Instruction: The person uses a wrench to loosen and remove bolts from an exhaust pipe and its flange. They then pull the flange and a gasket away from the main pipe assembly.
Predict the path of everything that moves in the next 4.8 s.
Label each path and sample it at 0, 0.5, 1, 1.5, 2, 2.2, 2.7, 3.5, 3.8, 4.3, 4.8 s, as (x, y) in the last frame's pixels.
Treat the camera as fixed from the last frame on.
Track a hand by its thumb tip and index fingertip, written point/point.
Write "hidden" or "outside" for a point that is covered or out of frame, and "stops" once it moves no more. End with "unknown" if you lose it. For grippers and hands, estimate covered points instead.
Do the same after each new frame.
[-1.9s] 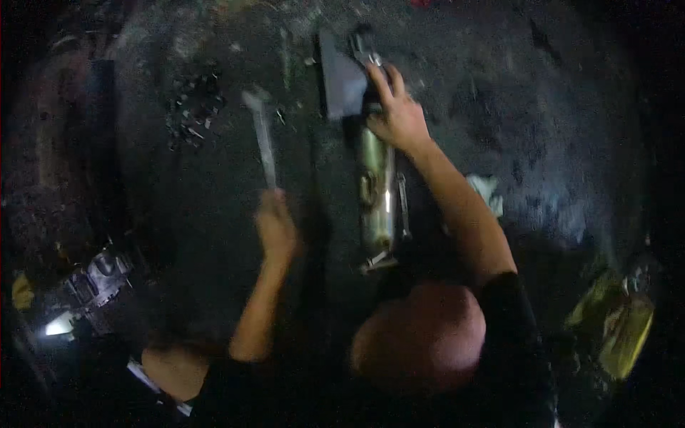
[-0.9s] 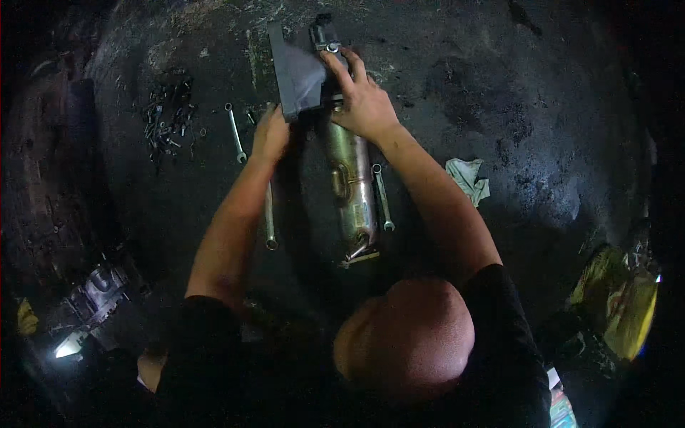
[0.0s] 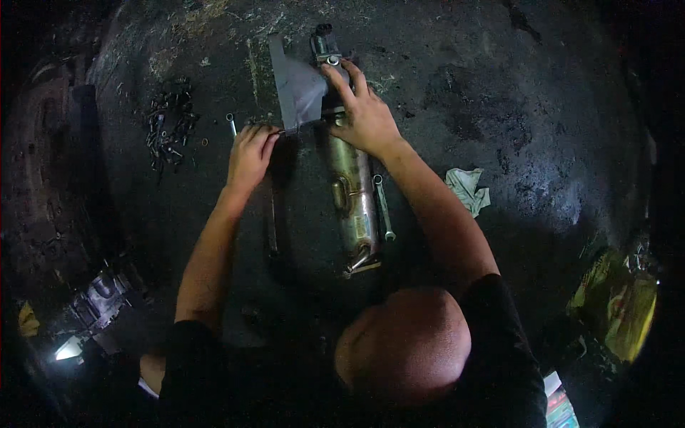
small combination wrench: (284, 131) (276, 121) (273, 121) (268, 120) hidden hidden hidden hidden hidden (294, 142) (292, 135)
left hand: (274, 133)/(274, 124) (271, 126)/(266, 115) (281, 124)/(289, 112) (264, 128)/(263, 115) (290, 125)/(288, 114) (287, 123)/(286, 112) (280, 129)/(276, 117) (273, 130)/(270, 119) (287, 123)/(281, 116) (293, 146)/(290, 136) (280, 142)/(274, 137)

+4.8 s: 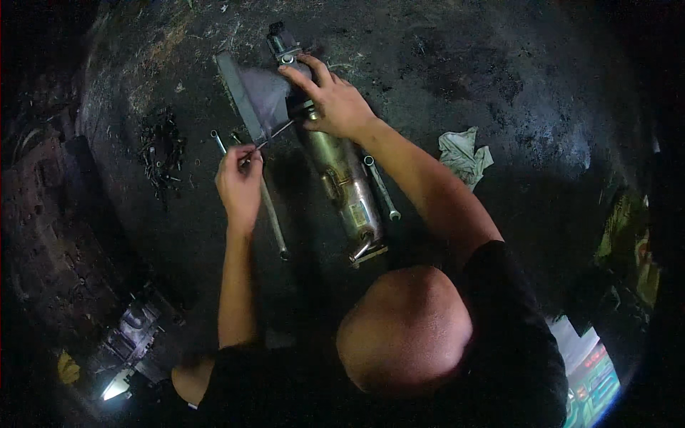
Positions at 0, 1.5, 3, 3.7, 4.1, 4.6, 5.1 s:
metal exhaust pipe assembly with grey flange: (325, 144) (326, 145) hidden (324, 143) (327, 146) (327, 132) (325, 127)
left hand: (259, 149)/(253, 145) (273, 154)/(272, 133) (276, 147)/(275, 132) (263, 146)/(251, 143) (270, 154)/(258, 148) (280, 157)/(276, 143) (243, 165)/(243, 154)

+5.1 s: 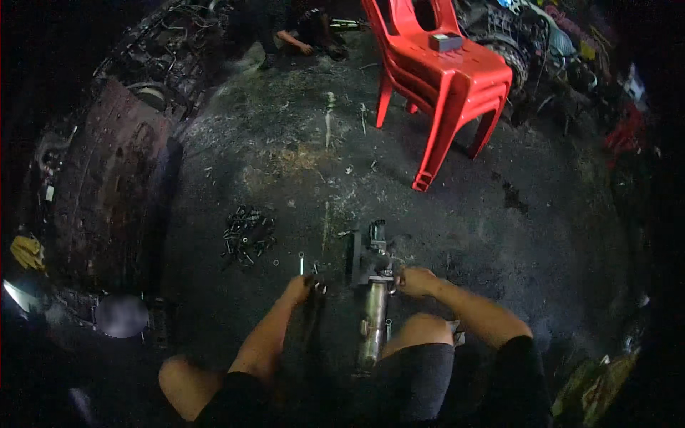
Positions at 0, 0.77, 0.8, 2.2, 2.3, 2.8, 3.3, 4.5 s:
small combination wrench: hidden (381, 276) (379, 278) (354, 260) (355, 259) (355, 261) (356, 261) (366, 265)
metal exhaust pipe assembly with grey flange: (377, 291) (396, 272) (394, 271) (382, 293) (384, 293) (381, 292) (381, 293) (391, 291)
left hand: (308, 284)/(310, 277) (375, 289)/(375, 292) (374, 289)/(373, 291) (357, 269)/(358, 270) (357, 269)/(358, 271) (356, 270)/(357, 271) (356, 272)/(357, 272) (366, 277)/(364, 279)
right hand: (396, 284)/(402, 278) (379, 281)/(381, 280) (379, 280)/(380, 279) (379, 284)/(383, 277) (378, 287)/(383, 280) (375, 284)/(380, 281) (374, 284)/(380, 281) (379, 284)/(385, 284)

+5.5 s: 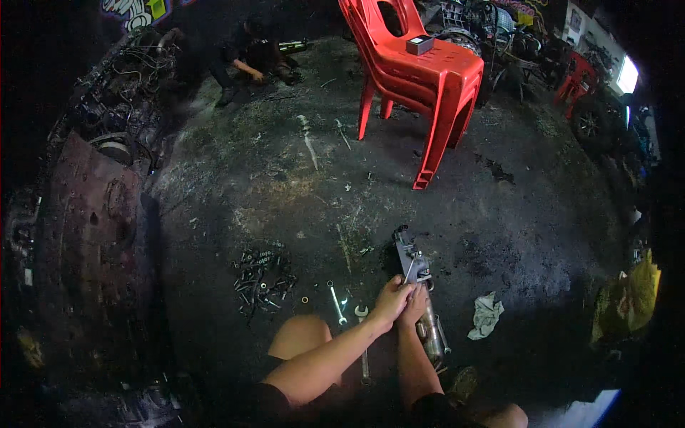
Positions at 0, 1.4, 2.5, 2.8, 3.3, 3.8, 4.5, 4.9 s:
small combination wrench: (409, 272) (411, 273) (394, 272) (409, 283) (406, 278) (409, 279) (413, 282) (414, 282)
metal exhaust pipe assembly with grey flange: (422, 288) (422, 290) (412, 301) (420, 300) (415, 294) (417, 295) stops
left hand: (413, 280)/(413, 283) (413, 283)/(412, 286) (397, 284)/(399, 283) (411, 293)/(412, 295) (408, 291)/(410, 293) (410, 291)/(411, 293) (415, 292)/(415, 293) (416, 291)/(417, 292)

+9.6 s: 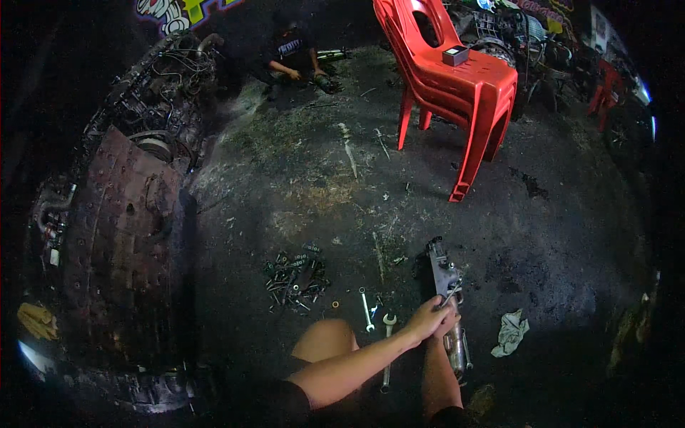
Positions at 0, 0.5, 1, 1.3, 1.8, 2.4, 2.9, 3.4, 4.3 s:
left hand: (457, 306)/(449, 296) (455, 306)/(455, 305) (455, 307)/(454, 303) (456, 307)/(455, 305) (459, 308)/(456, 302) (455, 308)/(455, 307) (452, 310)/(453, 309) (441, 309)/(443, 310) (439, 310)/(441, 311)

